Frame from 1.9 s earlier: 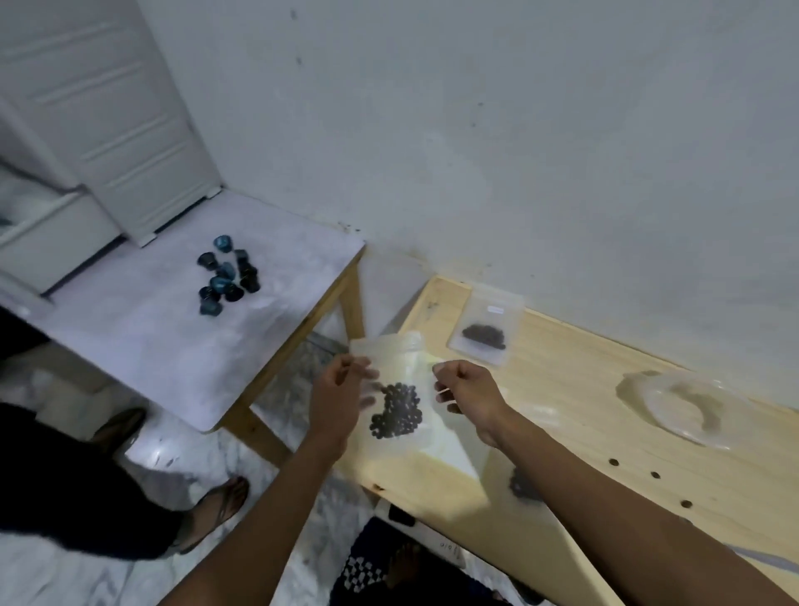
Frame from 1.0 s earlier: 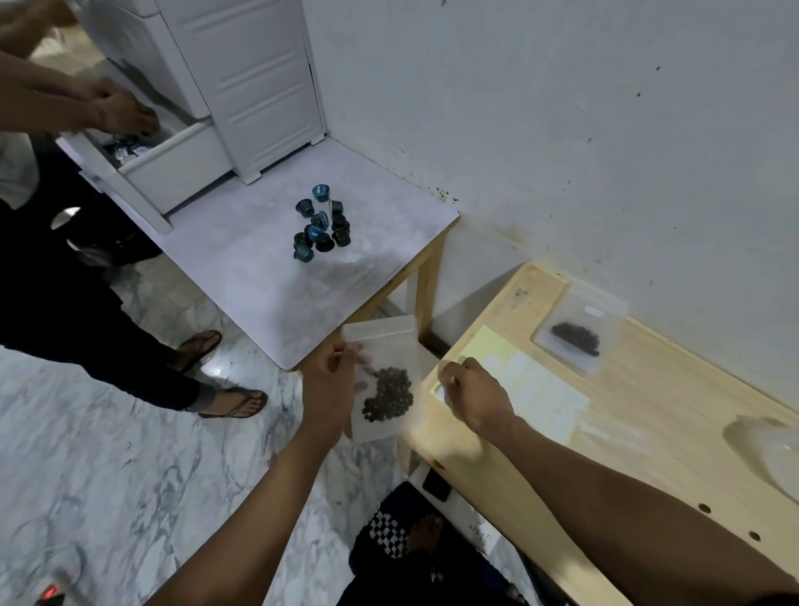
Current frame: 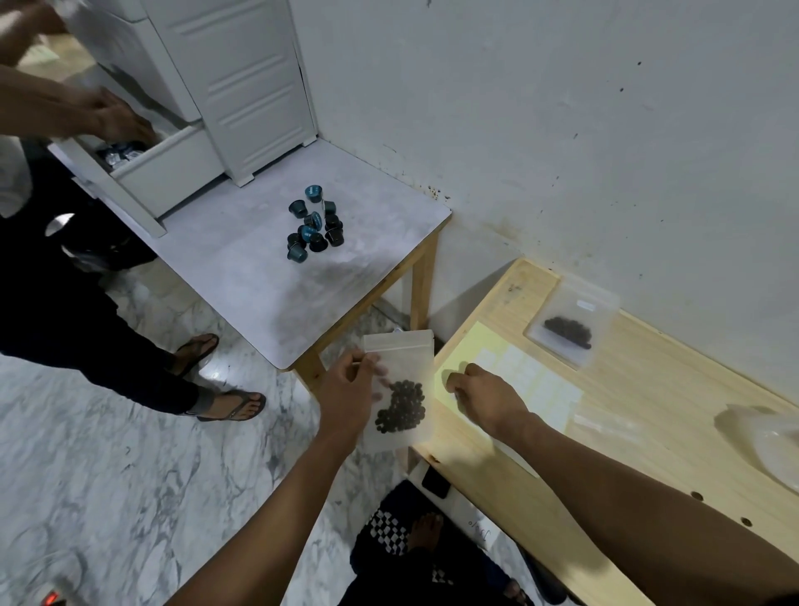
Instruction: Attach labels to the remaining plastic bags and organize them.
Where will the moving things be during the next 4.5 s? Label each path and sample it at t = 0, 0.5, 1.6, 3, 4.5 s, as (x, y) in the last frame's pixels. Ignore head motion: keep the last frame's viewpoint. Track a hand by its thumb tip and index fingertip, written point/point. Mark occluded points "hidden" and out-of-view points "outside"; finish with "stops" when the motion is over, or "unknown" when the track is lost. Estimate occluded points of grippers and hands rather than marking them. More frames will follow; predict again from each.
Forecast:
clear zip bag of coffee beans: (399, 392) (416, 388) (543, 392) (585, 347) (582, 318)
clear zip bag of coffee beans: (605, 437) (605, 437) (605, 437) (605, 437) (649, 466)
small white label: (454, 387) (456, 390) (557, 344) (594, 323) (590, 301)
left hand: (369, 354)/(377, 359) (390, 350)/(397, 355) (532, 330)/(538, 338) (556, 348)/(551, 326) (588, 422)/(589, 397)
right hand: (460, 389)/(454, 391) (480, 393)/(457, 388) (576, 356)/(560, 342) (608, 373)/(637, 345) (647, 458)/(648, 468)

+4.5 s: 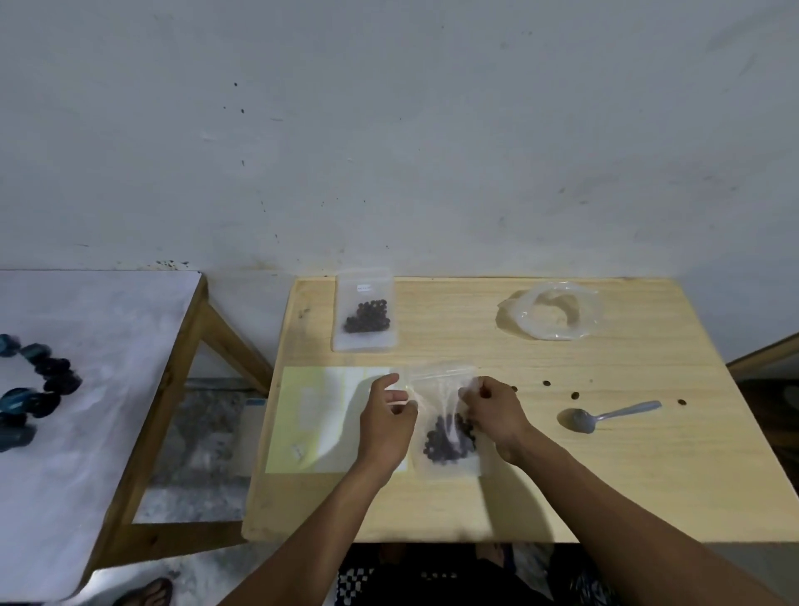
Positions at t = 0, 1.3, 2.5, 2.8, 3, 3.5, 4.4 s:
clear zip bag of coffee beans: (447, 422) (182, 531) (398, 415) (404, 411) (405, 403) (411, 405) (371, 315)
small white label: hidden (297, 439) (395, 375) (404, 369) (402, 364) (406, 370) (369, 296)
left hand: (410, 400)/(401, 378) (165, 516)/(171, 510) (378, 378)/(392, 365) (399, 366)/(408, 370) (393, 358)/(402, 363) (383, 361)/(395, 375) (359, 324)/(338, 298)
right hand: (466, 393)/(469, 402) (287, 445)/(306, 444) (393, 372)/(419, 378) (404, 366)/(427, 368) (404, 360)/(441, 332) (424, 378)/(423, 370) (388, 337)/(404, 296)

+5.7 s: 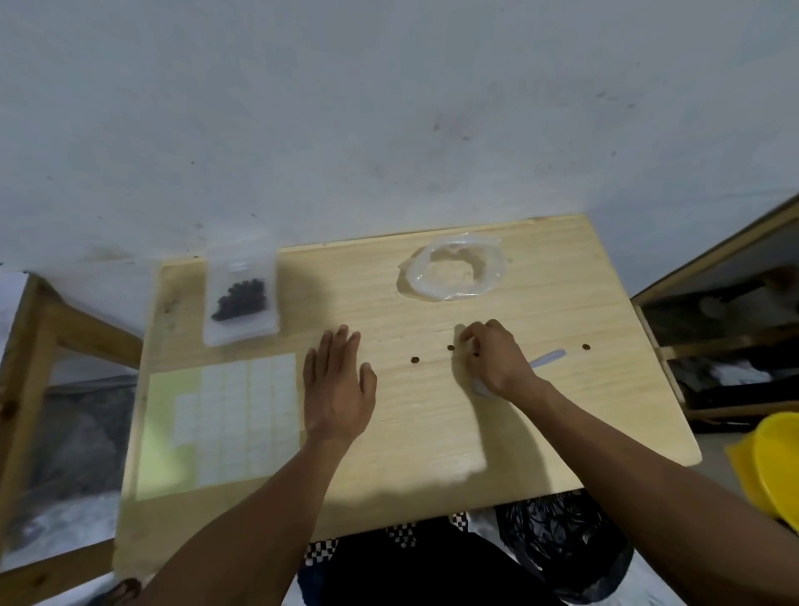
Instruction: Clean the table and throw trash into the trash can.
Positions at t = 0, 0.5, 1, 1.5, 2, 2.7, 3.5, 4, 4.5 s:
left hand: (362, 366)/(352, 339) (362, 368)/(351, 339) (362, 368)/(351, 339) (364, 368)/(353, 338) (365, 368)/(352, 339) (414, 379)/(396, 348) (415, 381)/(398, 349) (417, 392)/(414, 359) (544, 464)/(556, 437)
right hand: (475, 354)/(464, 341) (456, 348)/(445, 347) (425, 360)/(419, 358) (417, 363)/(409, 363) (538, 342)/(541, 336) (591, 349)/(581, 353) (601, 403)/(595, 401) (599, 400)/(591, 393) (633, 508)/(625, 504)

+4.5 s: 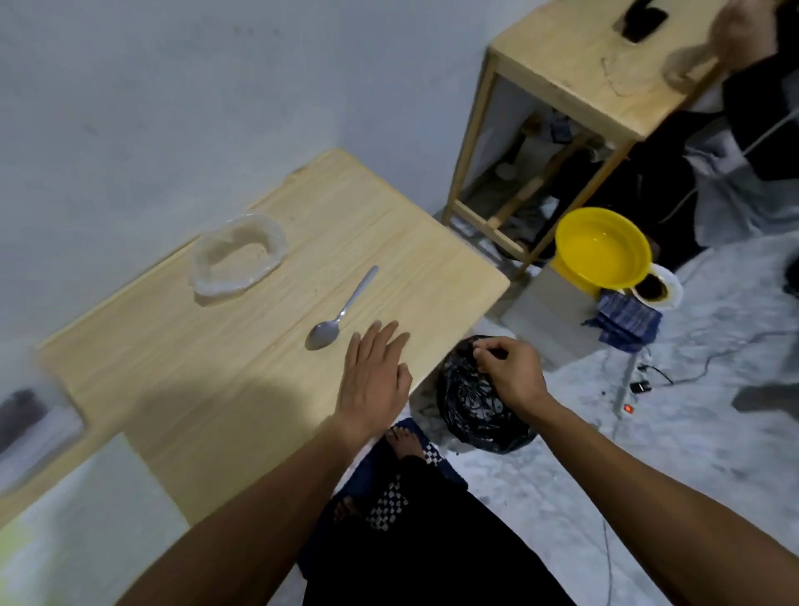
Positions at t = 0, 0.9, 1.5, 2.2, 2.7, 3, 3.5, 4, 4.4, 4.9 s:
empty crumpled plastic bag: (237, 255) (237, 255) (237, 255) (236, 254) (293, 258) (391, 291) (514, 362) (504, 393) (484, 396) (484, 396)
left hand: (401, 363)/(403, 337) (422, 334)/(425, 303) (381, 372)/(392, 344) (283, 399)/(268, 375) (287, 398)/(271, 376) (321, 404)/(325, 377) (401, 362)/(406, 334) (411, 339)/(414, 309) (410, 339)/(413, 309) (376, 369)/(385, 342)
right hand: (478, 348)/(475, 349) (522, 376)/(515, 387) (422, 278)/(418, 279) (266, 236)/(273, 221) (338, 250)/(338, 249) (432, 289)/(427, 283) (554, 386)/(555, 381) (537, 411)/(540, 412) (527, 347)/(524, 347) (393, 291)/(381, 277)

